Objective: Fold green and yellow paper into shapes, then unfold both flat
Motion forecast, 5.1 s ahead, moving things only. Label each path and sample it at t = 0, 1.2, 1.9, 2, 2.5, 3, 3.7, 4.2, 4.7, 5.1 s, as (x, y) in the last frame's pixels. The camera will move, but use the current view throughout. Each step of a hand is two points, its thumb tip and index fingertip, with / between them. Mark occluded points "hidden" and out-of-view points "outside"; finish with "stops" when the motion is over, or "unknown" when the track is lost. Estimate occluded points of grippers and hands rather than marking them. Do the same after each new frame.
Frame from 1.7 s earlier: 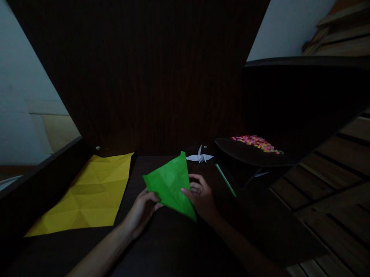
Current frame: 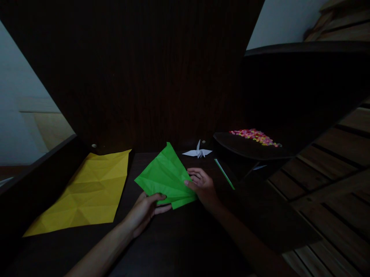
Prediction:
green paper sheet: (166, 178) (171, 171) (167, 172) (167, 173) (171, 171) (166, 163) (169, 163) (168, 165) (175, 176) (174, 179)
left hand: (166, 198)/(163, 188) (171, 191)/(165, 183) (155, 183)/(143, 169) (155, 183)/(147, 171) (161, 188)/(159, 173) (157, 184)/(148, 166) (160, 191)/(147, 162) (159, 191)/(147, 166) (152, 177)/(146, 164) (175, 179)/(179, 174)
right hand: (184, 182)/(188, 172) (190, 174)/(191, 170) (187, 179)/(190, 169) (187, 178)/(190, 171) (190, 175)/(192, 169) (194, 171)/(196, 173) (200, 170)/(203, 169) (196, 172)/(198, 170) (195, 181)/(195, 179) (177, 174)/(174, 173)

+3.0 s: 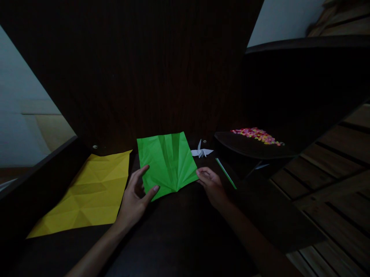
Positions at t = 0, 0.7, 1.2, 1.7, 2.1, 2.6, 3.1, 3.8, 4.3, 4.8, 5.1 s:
green paper sheet: (166, 163) (170, 164) (169, 165) (176, 176) (175, 179) (173, 183) stops
left hand: (158, 185)/(149, 167) (161, 191)/(148, 163) (160, 192)/(148, 166) (153, 178)/(147, 164) (176, 179)/(180, 174) (176, 207)/(177, 178) (180, 191)/(176, 176) (179, 194)/(174, 175) (183, 202)/(175, 175) stops
right hand: (196, 171)/(198, 173) (201, 170)/(204, 169) (198, 172)/(200, 170) (197, 181)/(197, 179) (178, 174)/(175, 173) (181, 188)/(184, 185) (178, 183)/(177, 180) (174, 184)/(173, 172) (174, 174)/(178, 163) (167, 171)/(169, 161) (163, 173)/(164, 164)

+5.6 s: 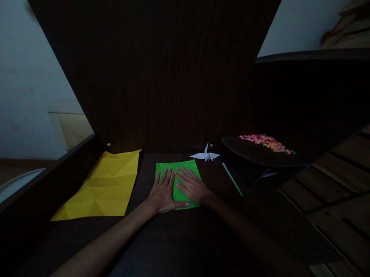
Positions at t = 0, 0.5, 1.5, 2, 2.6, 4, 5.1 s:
left hand: (187, 203)/(176, 173) (184, 210)/(176, 174) (179, 179)/(176, 168) (184, 189)/(179, 169) (184, 190)/(178, 168) (184, 191)/(178, 164) (184, 196)/(179, 172)
right hand: (176, 187)/(174, 174) (180, 207)/(176, 180) (180, 202)/(178, 178) (181, 179)/(181, 168) (180, 180)/(177, 166) (174, 185)/(176, 165) (173, 184)/(177, 164)

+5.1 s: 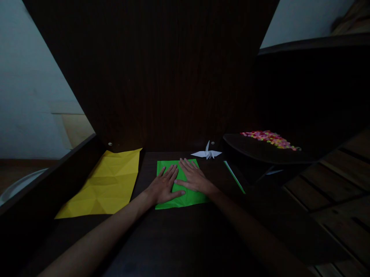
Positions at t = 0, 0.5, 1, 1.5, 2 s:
left hand: (184, 194)/(180, 170) (184, 210)/(178, 178) (183, 207)/(177, 177) (177, 206)/(177, 184) (170, 214)/(174, 186)
right hand: (174, 182)/(178, 162) (174, 181)/(175, 165) (185, 199)/(179, 181) (187, 204)/(180, 181) (187, 218)/(180, 184)

